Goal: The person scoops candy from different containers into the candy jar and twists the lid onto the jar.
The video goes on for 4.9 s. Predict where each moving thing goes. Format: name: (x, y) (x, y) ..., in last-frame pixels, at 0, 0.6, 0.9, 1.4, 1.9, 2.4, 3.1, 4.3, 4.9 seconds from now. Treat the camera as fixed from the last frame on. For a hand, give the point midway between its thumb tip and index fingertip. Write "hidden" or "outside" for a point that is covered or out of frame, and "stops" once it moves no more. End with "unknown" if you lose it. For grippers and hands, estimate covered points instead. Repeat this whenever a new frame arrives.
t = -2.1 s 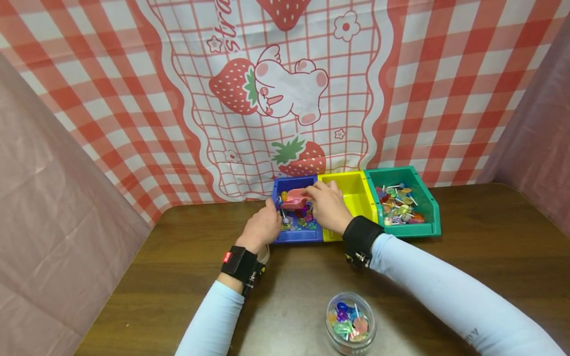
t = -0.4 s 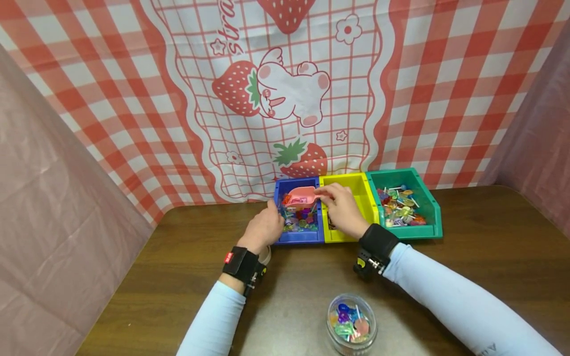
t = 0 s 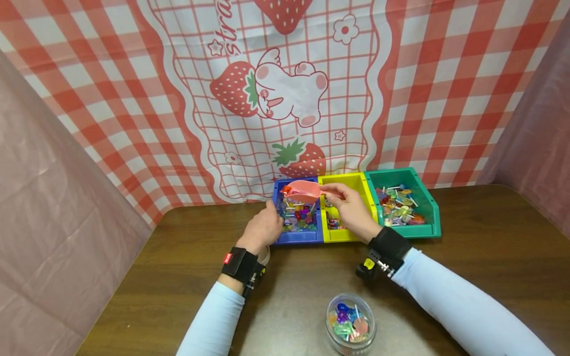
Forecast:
pink plastic scoop: (304, 192) (323, 199) (339, 220) (366, 277) (371, 297) (368, 305) (380, 268) (415, 196) (412, 200)
right hand: (329, 190) (353, 198) (368, 216) (395, 258) (397, 280) (393, 289) (411, 255) (431, 196) (416, 202)

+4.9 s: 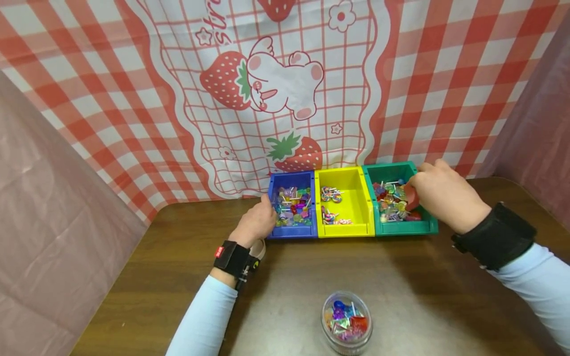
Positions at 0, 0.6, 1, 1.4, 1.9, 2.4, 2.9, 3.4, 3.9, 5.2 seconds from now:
pink plastic scoop: (411, 196) (406, 196) (399, 187) (396, 188) (393, 187) (394, 187) (395, 184) (395, 185) (400, 182) (370, 252)
right hand: (415, 198) (414, 194) (415, 191) (407, 189) (407, 186) (417, 184) (422, 181) (422, 183) (428, 179) (394, 227)

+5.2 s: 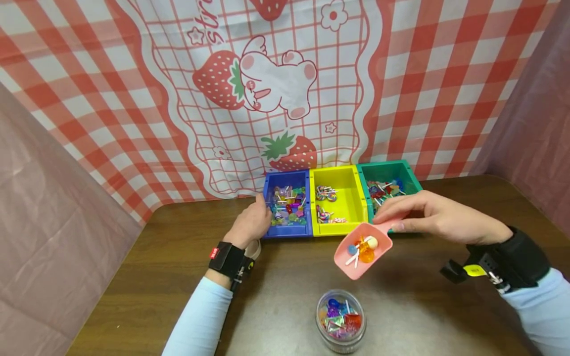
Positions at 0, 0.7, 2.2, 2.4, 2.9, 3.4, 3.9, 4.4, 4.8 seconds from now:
pink plastic scoop: (363, 250) (358, 285) (357, 283) (357, 279) (356, 276) (357, 262) (389, 193) (404, 185) (396, 188)
right hand: (387, 225) (376, 258) (378, 261) (379, 258) (380, 257) (384, 245) (413, 192) (421, 186) (408, 191)

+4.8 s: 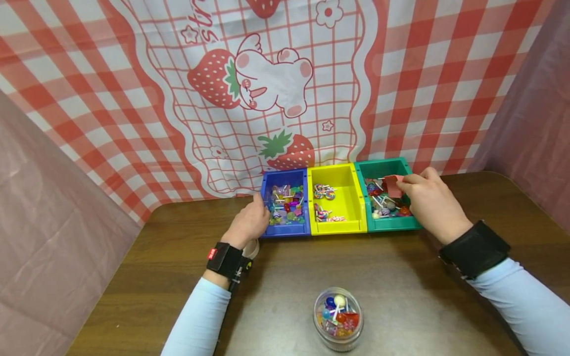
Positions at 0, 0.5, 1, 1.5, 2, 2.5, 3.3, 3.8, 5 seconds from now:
pink plastic scoop: (394, 186) (391, 192) (382, 185) (384, 183) (384, 179) (388, 168) (362, 203) (356, 273) (351, 298)
right hand: (406, 189) (403, 189) (397, 191) (402, 183) (409, 179) (417, 169) (394, 196) (382, 247) (372, 285)

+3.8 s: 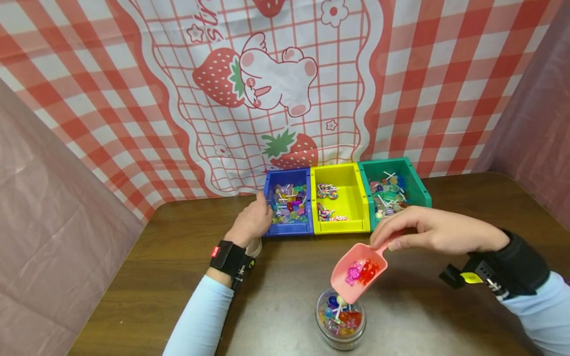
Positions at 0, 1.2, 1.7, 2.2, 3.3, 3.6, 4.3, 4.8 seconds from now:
pink plastic scoop: (359, 272) (354, 297) (354, 295) (375, 227) (394, 190) (387, 187) stops
right hand: (386, 247) (375, 285) (375, 285) (401, 222) (405, 197) (398, 193) (399, 188) (408, 189)

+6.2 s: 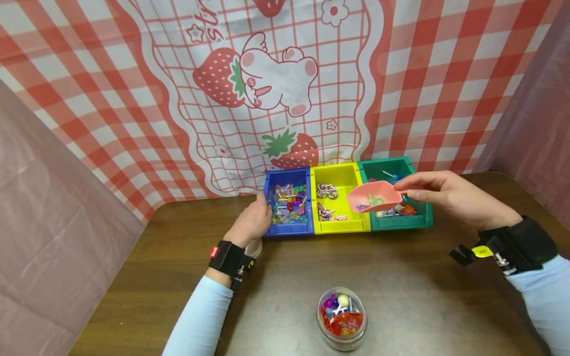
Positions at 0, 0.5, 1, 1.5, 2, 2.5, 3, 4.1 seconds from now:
pink plastic scoop: (375, 197) (368, 258) (364, 283) (359, 291) (358, 293) (356, 293) (360, 288) (400, 195)
right hand: (405, 191) (394, 235) (387, 259) (382, 271) (378, 276) (376, 278) (382, 273) (413, 196)

